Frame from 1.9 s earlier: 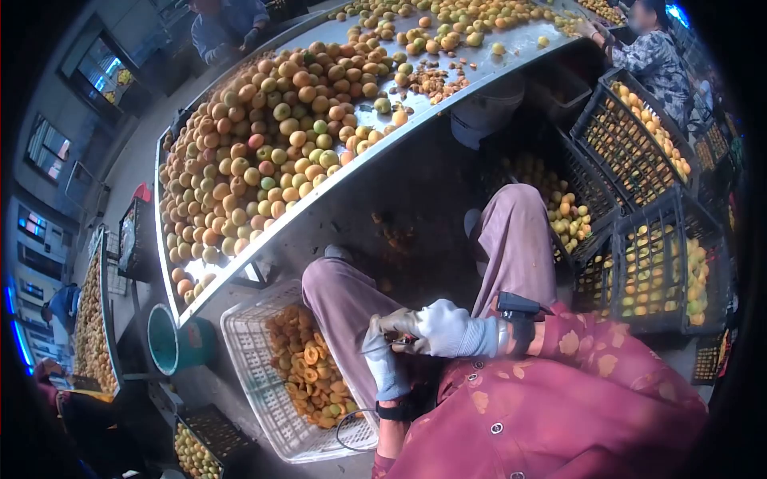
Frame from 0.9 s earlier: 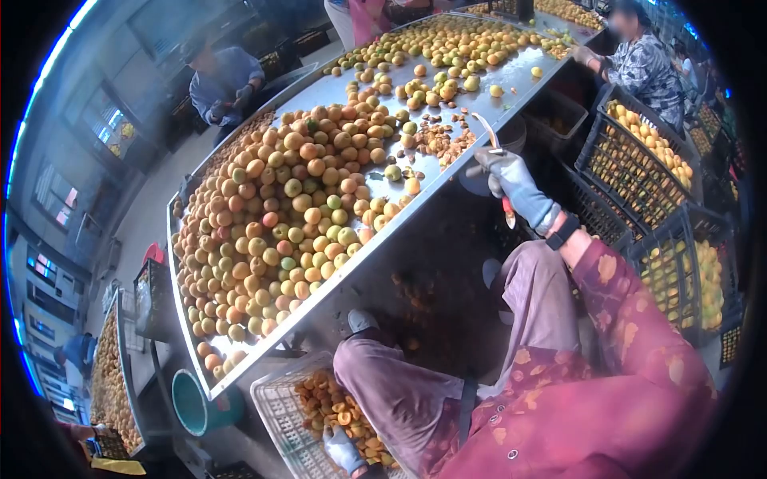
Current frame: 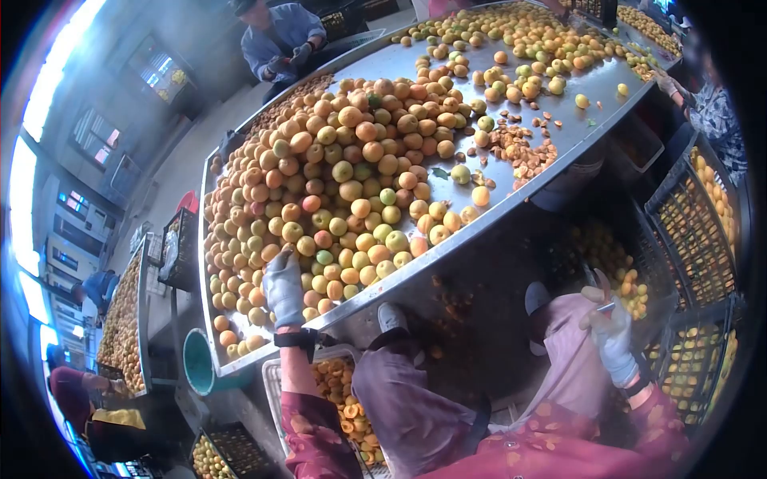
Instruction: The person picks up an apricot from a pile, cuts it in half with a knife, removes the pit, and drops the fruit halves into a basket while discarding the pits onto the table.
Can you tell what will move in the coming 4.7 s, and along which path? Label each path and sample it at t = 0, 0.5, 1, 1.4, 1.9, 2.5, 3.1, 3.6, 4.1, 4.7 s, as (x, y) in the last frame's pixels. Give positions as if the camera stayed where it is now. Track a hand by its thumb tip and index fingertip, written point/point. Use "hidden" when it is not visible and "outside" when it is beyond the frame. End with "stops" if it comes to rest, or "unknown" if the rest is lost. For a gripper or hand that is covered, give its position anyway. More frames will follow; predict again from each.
curved knife with red handle: (606, 302) (593, 290) (600, 312) (538, 410) (482, 458) (484, 461) (480, 455) (482, 456) (486, 442) (482, 456)
yellow apricot: (291, 231) (290, 230) (323, 319) (380, 422) (419, 461) (439, 470) (443, 463) (448, 450) (457, 445) (452, 450)
left hand: (293, 255)/(290, 247) (298, 230)/(282, 219) (306, 323)/(322, 298) (381, 429)/(366, 373) (438, 461)/(403, 430) (460, 477)/(437, 436) (452, 478)/(451, 423) (461, 454)/(447, 418) (456, 448)/(462, 418) (448, 443)/(462, 425)
right hand: (593, 315)/(595, 283) (591, 309)/(592, 284) (588, 323)/(582, 308) (534, 417)/(517, 413) (480, 469)/(479, 457) (482, 473)/(485, 461) (472, 471)/(481, 455) (472, 467)/(487, 456) (478, 456)/(483, 435) (476, 471)/(475, 450)

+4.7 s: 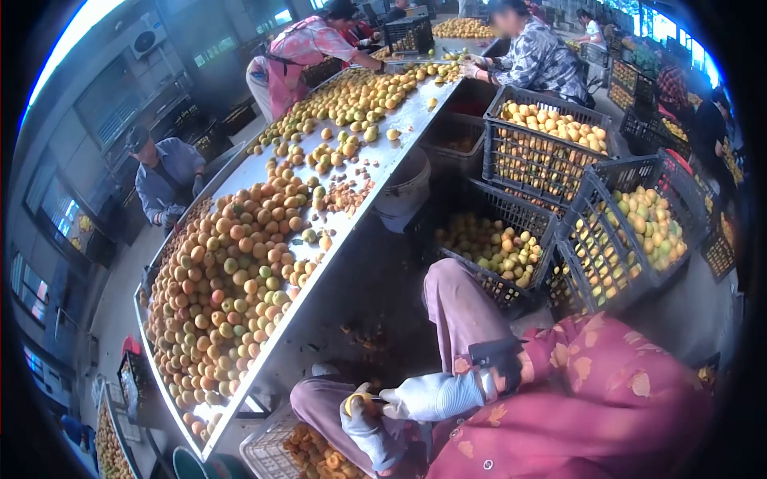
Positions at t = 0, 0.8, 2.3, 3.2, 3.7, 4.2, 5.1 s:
curved knife with red handle: (388, 401) (390, 405) (395, 363) (375, 386) (379, 377) (317, 368) (374, 426)
yellow apricot: (361, 406) (361, 405) (362, 411) (380, 411) (348, 429) (347, 434) (355, 430)
left hand: (352, 400)/(364, 388) (352, 404)/(361, 387) (363, 408)/(347, 390) (398, 407)/(363, 394) (331, 437)/(344, 412) (328, 433)/(343, 410) (329, 427)/(355, 409)
right hand: (386, 412)/(385, 403) (389, 414)/(385, 407) (390, 389)/(390, 384) (365, 407)/(376, 400) (369, 375)/(364, 391) (302, 387)/(289, 381) (360, 434)/(350, 423)

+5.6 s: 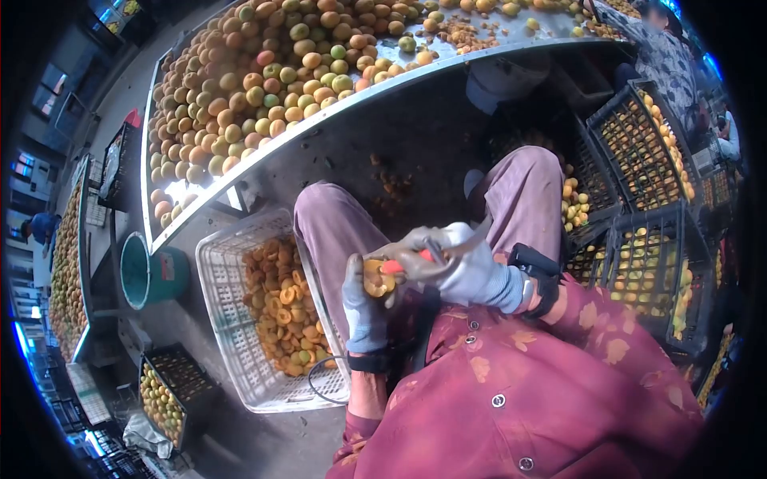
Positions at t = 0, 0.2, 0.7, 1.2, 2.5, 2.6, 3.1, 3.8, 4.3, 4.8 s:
curved knife with red handle: (436, 254) (440, 222) (435, 228) (442, 243) (424, 233) (422, 238) (392, 269) (439, 143) (533, 82) (557, 140)
yellow apricot: (379, 278) (376, 282) (378, 282) (373, 278) (378, 280) (379, 281) (384, 261) (308, 239) hidden hidden
left hand: (350, 256)/(389, 250) (350, 258)/(388, 255) (351, 257)/(388, 252) (345, 254)/(386, 246) (356, 257)/(388, 254) (354, 255)/(388, 251) (362, 236)/(390, 226) (286, 222)/(305, 211) (264, 280)/(259, 278) (277, 101)/(293, 114)
right hand: (399, 258)/(396, 252) (409, 229)/(401, 243) (417, 218)/(403, 241) (416, 243)/(403, 242) (409, 216)/(398, 239) (412, 219)/(399, 239) (393, 259)/(371, 237) (414, 134)/(413, 138) (518, 62)/(508, 64) (543, 124)/(529, 127)

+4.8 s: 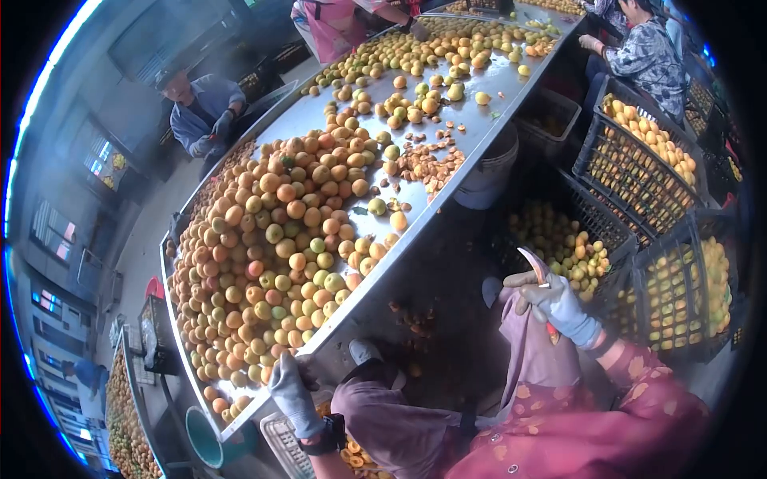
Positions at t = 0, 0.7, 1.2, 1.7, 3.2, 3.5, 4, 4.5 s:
curved knife with red handle: (544, 290) (548, 286) (535, 262) (520, 239) (518, 250) (524, 284) (521, 370) (477, 432)
orange apricot: hidden hidden hidden (287, 210) (297, 212) (321, 280) (389, 400) (424, 444)
left hand: (284, 353)/(302, 356) (329, 229)/(331, 221) (271, 183)/(258, 162) (288, 214)/(280, 198) (304, 215)/(294, 200) (341, 284)/(309, 259) (408, 399)/(373, 370) (440, 446)/(409, 413)
right hand: (526, 286)/(514, 284) (530, 302)/(530, 295) (525, 280)/(516, 268) (512, 255)/(501, 242) (508, 255)/(501, 239) (513, 291)/(508, 292) (515, 380)/(500, 377) (487, 438)/(483, 427)

